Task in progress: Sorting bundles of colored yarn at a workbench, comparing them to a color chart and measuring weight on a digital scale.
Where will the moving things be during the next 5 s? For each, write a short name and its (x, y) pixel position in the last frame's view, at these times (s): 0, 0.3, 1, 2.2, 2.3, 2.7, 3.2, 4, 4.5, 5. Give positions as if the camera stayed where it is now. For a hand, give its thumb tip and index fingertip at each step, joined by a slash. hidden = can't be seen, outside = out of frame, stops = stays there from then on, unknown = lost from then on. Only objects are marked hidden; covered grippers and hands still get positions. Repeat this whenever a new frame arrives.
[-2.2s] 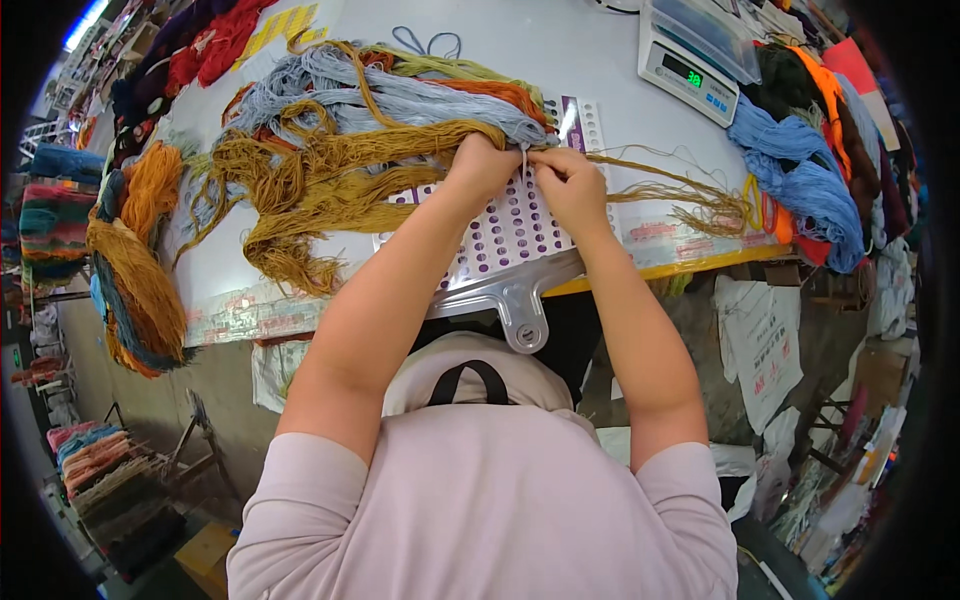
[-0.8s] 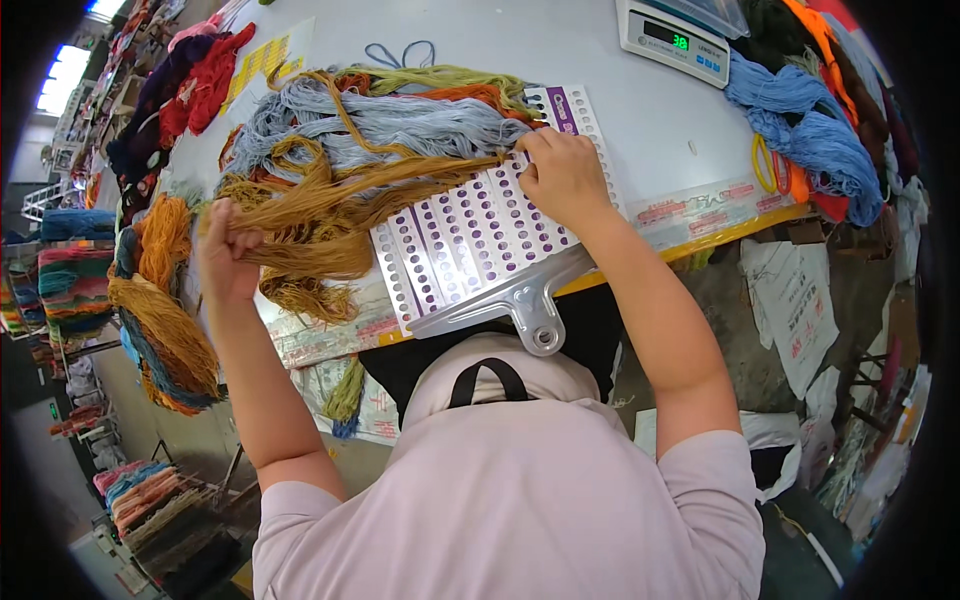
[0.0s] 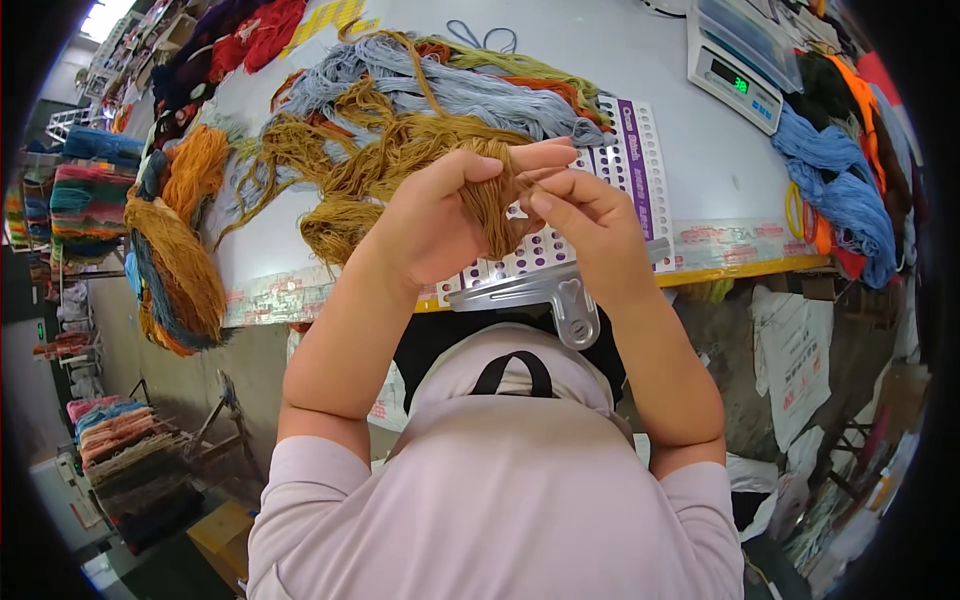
mustard yellow yarn bundle: (420, 157) (410, 162) (397, 167) (383, 165) (382, 167) (379, 170) (373, 171) (338, 205) (421, 166) (430, 163)
thin bunch of mustard yarn strands: hidden hidden hidden (517, 172) (515, 171) (515, 184) (509, 182) (834, 289) (724, 183) (723, 186)
left hand: (490, 155)/(558, 155) (486, 164)/(541, 162) (488, 164)/(545, 169) (461, 158)/(514, 158) (451, 149)/(516, 153) (455, 167)/(532, 166) (466, 182)/(520, 164) (146, 184)/(146, 193) (599, 160)/(597, 175) (593, 156)/(584, 171)
right hand: (538, 198)/(527, 197) (545, 203)/(533, 207) (504, 219)/(501, 211) (530, 209)/(518, 202) (531, 199)/(516, 185) (484, 208)/(476, 201) (492, 206)/(485, 196) (913, 251)/(906, 238) (618, 148)/(607, 154) (607, 154)/(608, 158)

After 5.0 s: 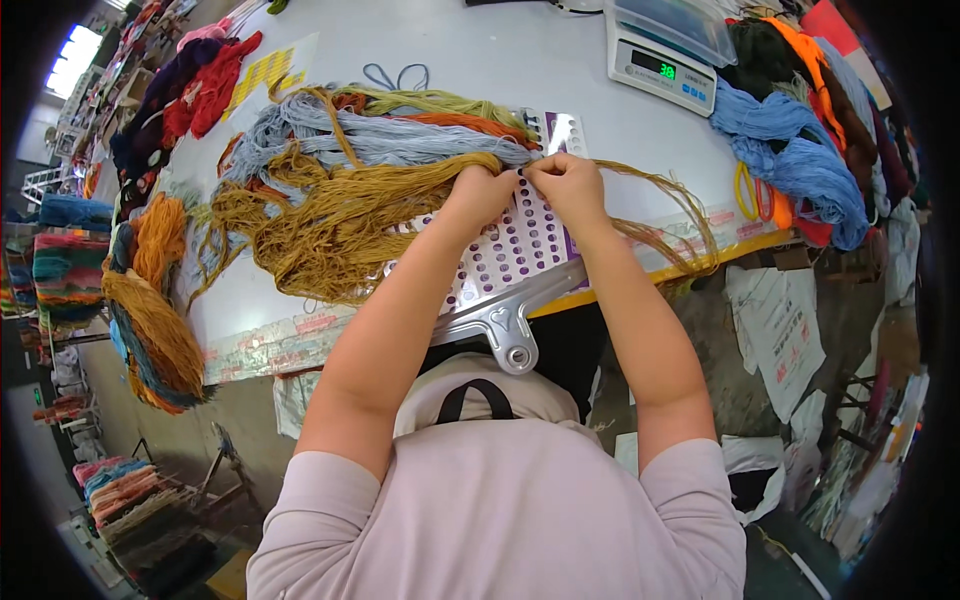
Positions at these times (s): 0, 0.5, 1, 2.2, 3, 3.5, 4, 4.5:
mustard yellow yarn bundle: (357, 213) (353, 212) (353, 210) (320, 220) (320, 231) (308, 232) (307, 243) (302, 248)
left hand: (515, 178)/(508, 194) (516, 177)/(511, 186) (500, 167)/(487, 183) (234, 186)/(230, 187) (399, 213)/(473, 189) (367, 225)/(416, 180) (392, 248)/(410, 180) (380, 246)/(410, 185)
right hand: (530, 173)/(533, 176) (533, 185)/(530, 177) (541, 184)/(536, 168) (548, 164)/(548, 157) (439, 241)/(436, 238) (438, 251)/(432, 253) (427, 272)/(420, 274) (430, 273)/(423, 274)

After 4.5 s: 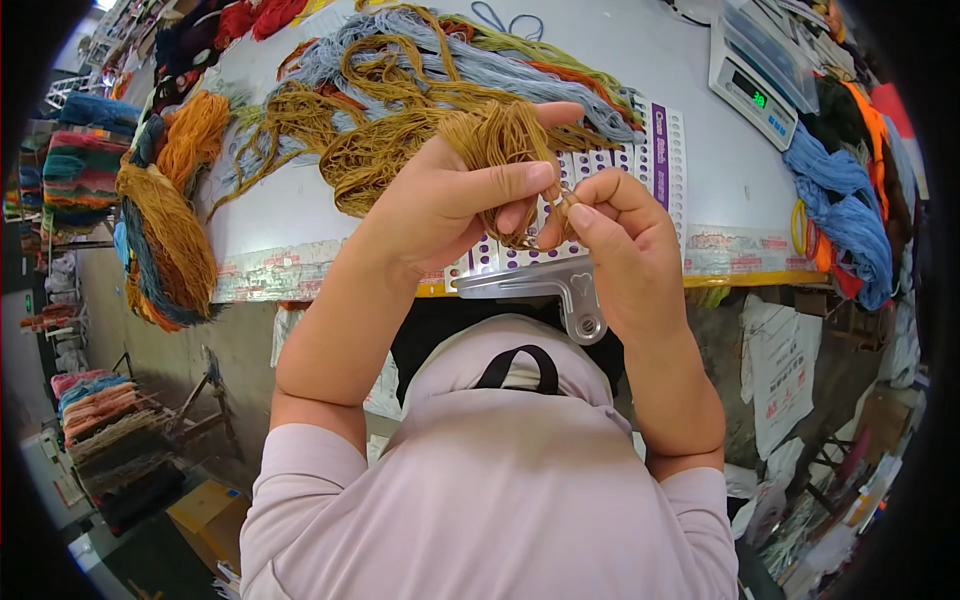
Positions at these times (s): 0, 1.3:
mustard yellow yarn bundle: (427, 147) (403, 156)
left hand: (547, 166)/(565, 118) (494, 111)/(563, 121)
right hand: (579, 212)/(570, 211) (533, 203)/(522, 173)

